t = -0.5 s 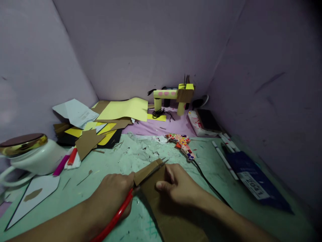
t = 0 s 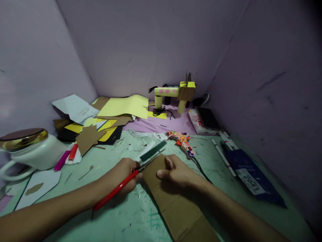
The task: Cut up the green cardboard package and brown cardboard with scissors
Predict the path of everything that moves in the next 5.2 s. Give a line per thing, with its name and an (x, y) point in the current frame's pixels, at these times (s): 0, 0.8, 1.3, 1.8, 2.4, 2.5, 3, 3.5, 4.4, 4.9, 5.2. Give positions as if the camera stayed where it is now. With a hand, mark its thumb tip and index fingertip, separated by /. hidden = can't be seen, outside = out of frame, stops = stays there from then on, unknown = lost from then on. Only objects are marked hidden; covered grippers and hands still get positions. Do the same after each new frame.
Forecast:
scissors with red and yellow handles: (137, 171) (108, 134) (105, 138) stops
green cardboard strip with colored dots and brown back: hidden hidden hidden (143, 186) (147, 186) (147, 186) (146, 186) (146, 186) (147, 178) (146, 178) (145, 176)
green cardboard strip with barcode and brown back: (176, 205) (168, 173) (165, 109) (158, 137) (152, 161) stops
narrow green cardboard offcut: (153, 151) (158, 144) (162, 139) stops
left hand: (141, 178)/(135, 183) (115, 132)/(113, 131) (127, 133)/(127, 143) (132, 144)/(129, 150) (132, 148)/(131, 139) (133, 148)/(131, 138) (137, 152)/(136, 149) (137, 156)/(139, 159) (137, 163)/(139, 170) (136, 164)/(140, 169) (134, 153)/(133, 158)
right hand: (157, 176)/(155, 173) (159, 137)/(158, 133) (167, 106)/(164, 101) (160, 218)/(142, 211) (169, 181)/(164, 177) (168, 179)/(163, 175) (163, 164)/(160, 157) (168, 230)/(156, 203) (160, 178)/(160, 189) (160, 182)/(159, 191) (160, 194)/(154, 188)

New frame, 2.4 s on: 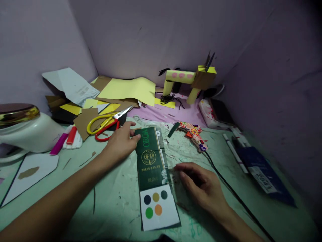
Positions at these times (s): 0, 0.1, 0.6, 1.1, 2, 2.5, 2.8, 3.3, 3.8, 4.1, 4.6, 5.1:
green cardboard strip with colored dots and brown back: (154, 176) (155, 176) (157, 178) (157, 179) (158, 170) (158, 170) (157, 168) (126, 138) (122, 143) (120, 146) (120, 148) (151, 161)
green cardboard strip with barcode and brown back: (162, 151) (162, 151) (162, 151) (162, 151) (162, 151) (162, 151) (162, 151) (162, 151) (155, 167) (153, 165) (153, 164) (152, 172)
left hand: (139, 136)/(137, 126) (140, 137)/(137, 125) (147, 141)/(145, 138) (147, 146)/(149, 149) (148, 153)/(150, 161) (146, 154)/(151, 160) (144, 142)/(143, 148) (112, 117)/(109, 119) unknown
right hand: (181, 174)/(175, 169) (180, 172)/(174, 167) (176, 156)/(172, 148) (182, 225)/(169, 197) (173, 170)/(171, 181) (173, 175)/(170, 183) (173, 187)/(167, 181) outside/(163, 202) (172, 201)/(162, 191) (167, 185)/(165, 185) (173, 232)/(162, 191) (177, 131)/(164, 138)

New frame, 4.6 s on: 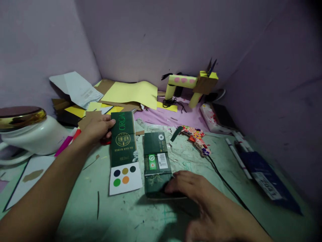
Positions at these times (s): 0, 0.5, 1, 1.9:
scissors with red and yellow handles: (115, 127) (115, 127) (115, 127) (127, 123)
green cardboard strip with colored dots and brown back: (124, 151) (156, 165) (186, 189) (189, 180)
green cardboard strip with barcode and brown back: (157, 168) (157, 177) stops
left hand: (119, 120)/(115, 126) (134, 127)/(129, 130) (133, 133)/(134, 131) (133, 128)/(129, 127)
right hand: (180, 239)/(168, 197) (182, 136)/(169, 143) (169, 156)/(168, 155) (175, 153)/(175, 153)

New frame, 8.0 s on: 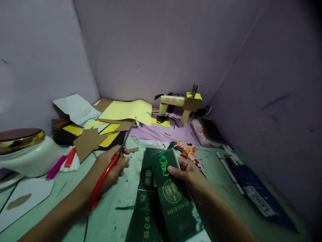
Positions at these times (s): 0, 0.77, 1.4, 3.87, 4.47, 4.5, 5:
scissors with red and yellow handles: (119, 154) (133, 174) (145, 149) (138, 189) (137, 191) stops
green cardboard strip with colored dots and brown back: (176, 202) (172, 198) (180, 148) (184, 206) stops
left hand: (130, 155)/(128, 154) (133, 178)/(142, 172) (185, 171)/(176, 142) (138, 208)/(150, 191) unknown
right hand: (168, 169)/(166, 169) (165, 173)/(168, 177) (183, 173)/(171, 138) (182, 188)/(170, 183) (182, 191)/(171, 184) (182, 191)/(171, 185) (181, 189)/(175, 187)

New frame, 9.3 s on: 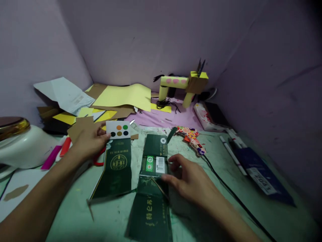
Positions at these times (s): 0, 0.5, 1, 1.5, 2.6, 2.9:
green cardboard strip with colored dots and brown back: (117, 163) (119, 166) (120, 166) (120, 165) (155, 180) (153, 180)
green cardboard strip with barcode and brown back: (152, 185) (152, 185) (153, 181) (197, 159) hidden hidden
left hand: (112, 134)/(110, 124) (142, 160)/(141, 157) (120, 137)/(116, 139) (113, 137)/(108, 141) (149, 146)/(141, 152) (146, 145)/(147, 152)
right hand: (165, 176)/(168, 164) (197, 185)/(188, 185) (155, 165)/(166, 155) (186, 141)/(182, 135) (167, 147)/(163, 152) (166, 148)/(159, 150)

